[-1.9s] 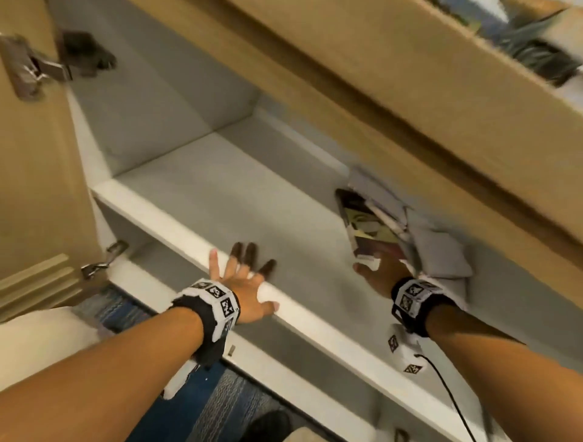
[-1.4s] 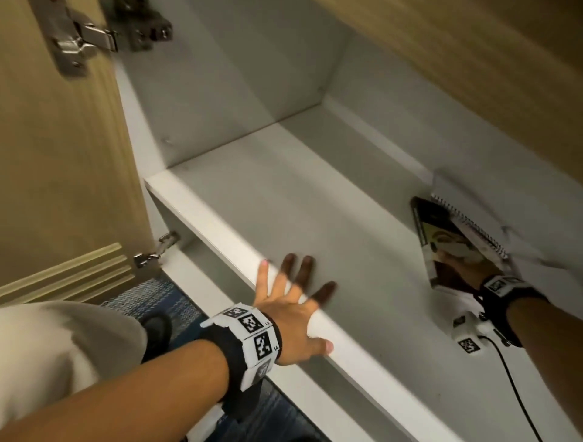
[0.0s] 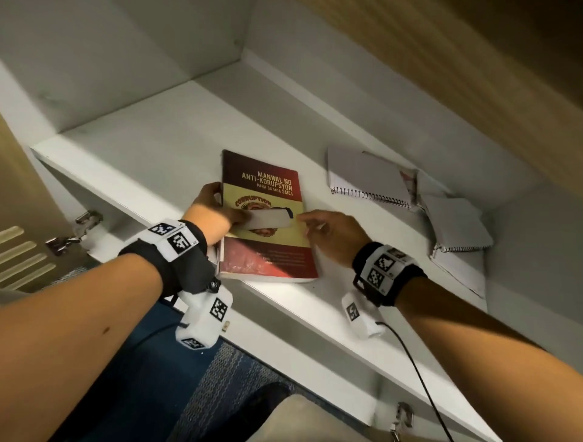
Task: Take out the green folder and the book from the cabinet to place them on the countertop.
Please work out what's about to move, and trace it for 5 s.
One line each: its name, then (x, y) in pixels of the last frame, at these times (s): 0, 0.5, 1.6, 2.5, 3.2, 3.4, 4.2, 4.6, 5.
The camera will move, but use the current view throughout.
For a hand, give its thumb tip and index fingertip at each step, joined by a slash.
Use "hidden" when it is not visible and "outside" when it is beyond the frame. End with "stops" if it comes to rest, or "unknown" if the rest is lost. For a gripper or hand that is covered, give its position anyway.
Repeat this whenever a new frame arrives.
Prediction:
red and yellow book: (264, 217) (269, 219) (287, 357) hidden outside outside outside hidden hidden
white spiral notebook: (367, 176) (363, 171) (326, 290) hidden outside outside hidden hidden hidden
cream paperback "Too Little, Too Late": (407, 180) (407, 180) (407, 180) (407, 180) (407, 180) (407, 180) (407, 180) (407, 180) (386, 176)
left hand: (259, 217)/(235, 192) (250, 213)/(262, 203) (317, 275)/(288, 328) unknown
right hand: (308, 227)/(297, 221) (344, 198)/(360, 186) (316, 334)/(328, 277) unknown

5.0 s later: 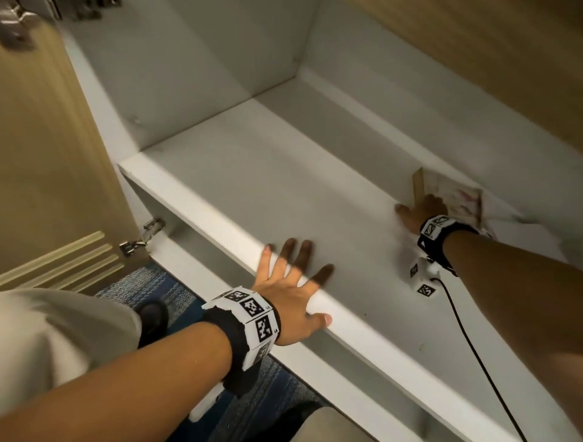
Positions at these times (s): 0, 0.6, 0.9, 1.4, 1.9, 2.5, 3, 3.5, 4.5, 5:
cream paperback "Too Little, Too Late": (448, 198) (409, 219) (368, 255) (337, 247) (335, 258) (377, 300) (361, 300) (356, 300) hidden hidden
spiral notebook with yellow cover: (528, 239) (528, 239) (528, 239) (528, 239) (528, 239) (529, 255) (452, 286) (438, 278) hidden hidden
left hand: (329, 313)/(333, 262) (332, 311)/(328, 259) (335, 294)/(304, 244) (286, 250)/(301, 213) (340, 288)/(315, 231) (358, 314)/(359, 253) (364, 326)/(332, 276) (361, 320)/(335, 287) unknown
right hand: (394, 205)/(430, 196) (350, 253)/(382, 223) (332, 288)/(327, 280) (374, 312)/(371, 325) (381, 279)/(390, 309) (479, 268)/(505, 272) (436, 330)/(411, 275) (426, 303)/(432, 294) unknown

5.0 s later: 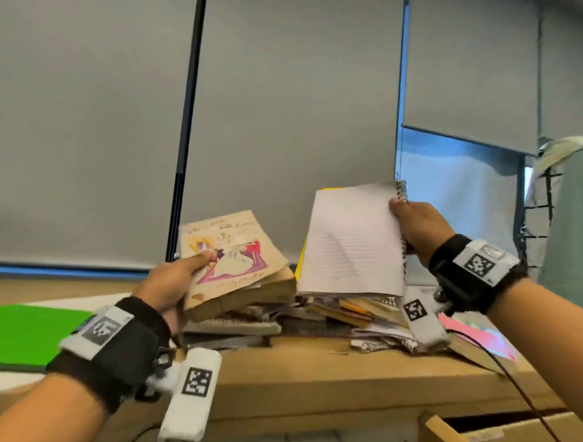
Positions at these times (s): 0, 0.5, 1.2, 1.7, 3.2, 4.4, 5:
cream paperback "Too Little, Too Late": (234, 260) (263, 277) (246, 282) stops
spiral notebook with yellow cover: (353, 242) (322, 247) hidden hidden hidden hidden hidden
white notepad with pink edge: (246, 430) (246, 430) (246, 430) (246, 430) (246, 430) (272, 417) outside
left hand: (217, 256)/(222, 265) (255, 265)/(252, 264) (274, 343)/(274, 344) outside outside outside outside
right hand: (391, 197)/(383, 219) (353, 244)/(349, 248) (309, 300)/(311, 305) outside outside outside/(280, 430) outside

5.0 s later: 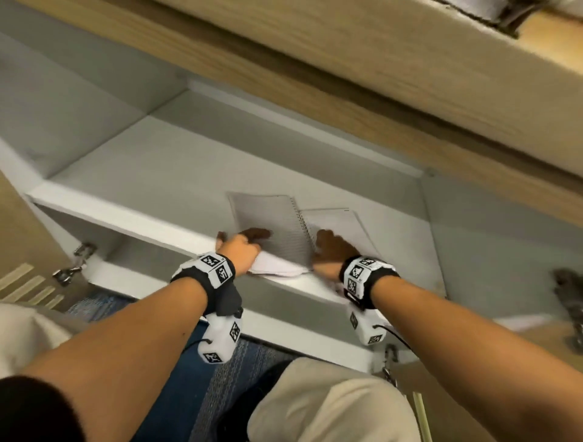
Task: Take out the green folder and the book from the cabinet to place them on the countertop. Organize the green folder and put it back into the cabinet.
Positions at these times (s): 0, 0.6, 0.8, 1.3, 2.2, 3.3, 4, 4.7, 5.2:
coverless lined notepad: (271, 232) (230, 291) (212, 309) hidden hidden outside hidden hidden hidden
white notepad with pink edge: (339, 232) (322, 286) (297, 278) outside outside hidden hidden hidden hidden
left hand: (259, 243)/(275, 234) (226, 280)/(228, 275) (236, 282)/(224, 263) unknown
right hand: (310, 256)/(317, 239) (312, 304)/(303, 270) (319, 273)/(320, 253) outside/(512, 110) outside outside outside unknown

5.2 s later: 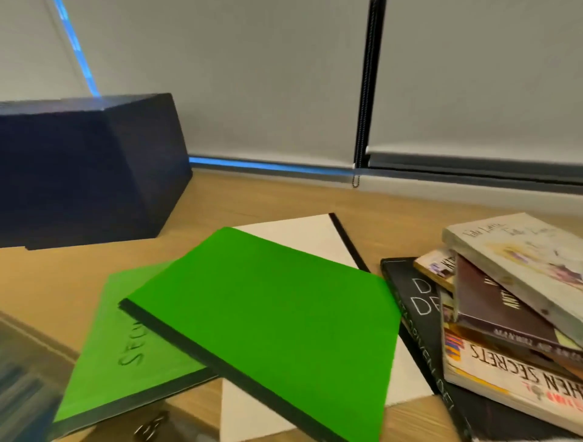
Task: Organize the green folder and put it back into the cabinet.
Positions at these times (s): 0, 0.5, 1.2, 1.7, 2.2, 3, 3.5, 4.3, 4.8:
glossy green folder: (278, 324) (278, 324) (271, 300) (254, 200) (278, 128) (183, 109) (264, 192) (398, 194) (265, 271)
white folder with black spine: (301, 237) (301, 237) (301, 237) (301, 237) (301, 237) (301, 237) (291, 252) (274, 282) (169, 115)

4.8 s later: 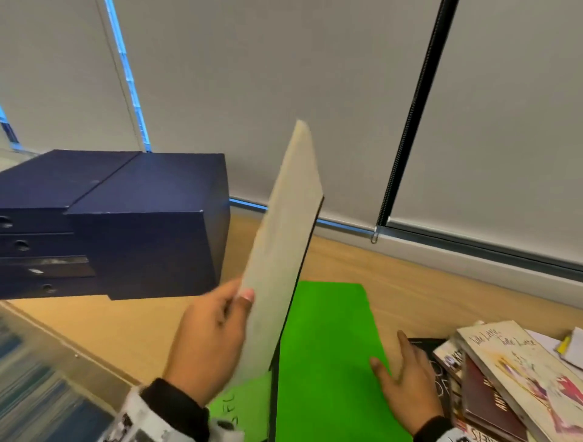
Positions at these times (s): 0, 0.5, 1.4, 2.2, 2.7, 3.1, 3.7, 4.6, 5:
glossy green folder: (332, 365) (280, 311) stops
white folder with black spine: (278, 255) (351, 347) (363, 360) (388, 277) (347, 381) (331, 363) (307, 432) stops
green folder labeled SECURITY: (244, 406) (244, 406) (244, 406) (244, 406) (244, 406) (229, 382) (213, 344) (247, 260) (313, 340)
left hand: (251, 287)/(270, 279) (360, 398)/(339, 357) (304, 382)/(306, 376) (280, 281)/(287, 281) (280, 390)/(279, 364) (231, 390)/(219, 361) (166, 384)/(167, 375) (163, 108)/(161, 110) (284, 311)/(285, 289)
right hand: (368, 362)/(391, 331) (388, 376)/(390, 367) (411, 374)/(416, 357) (452, 295)/(444, 296) (399, 364)/(398, 344) (375, 340)/(377, 330) (397, 293)/(388, 305) (326, 325)/(349, 290) (374, 360)/(376, 340)

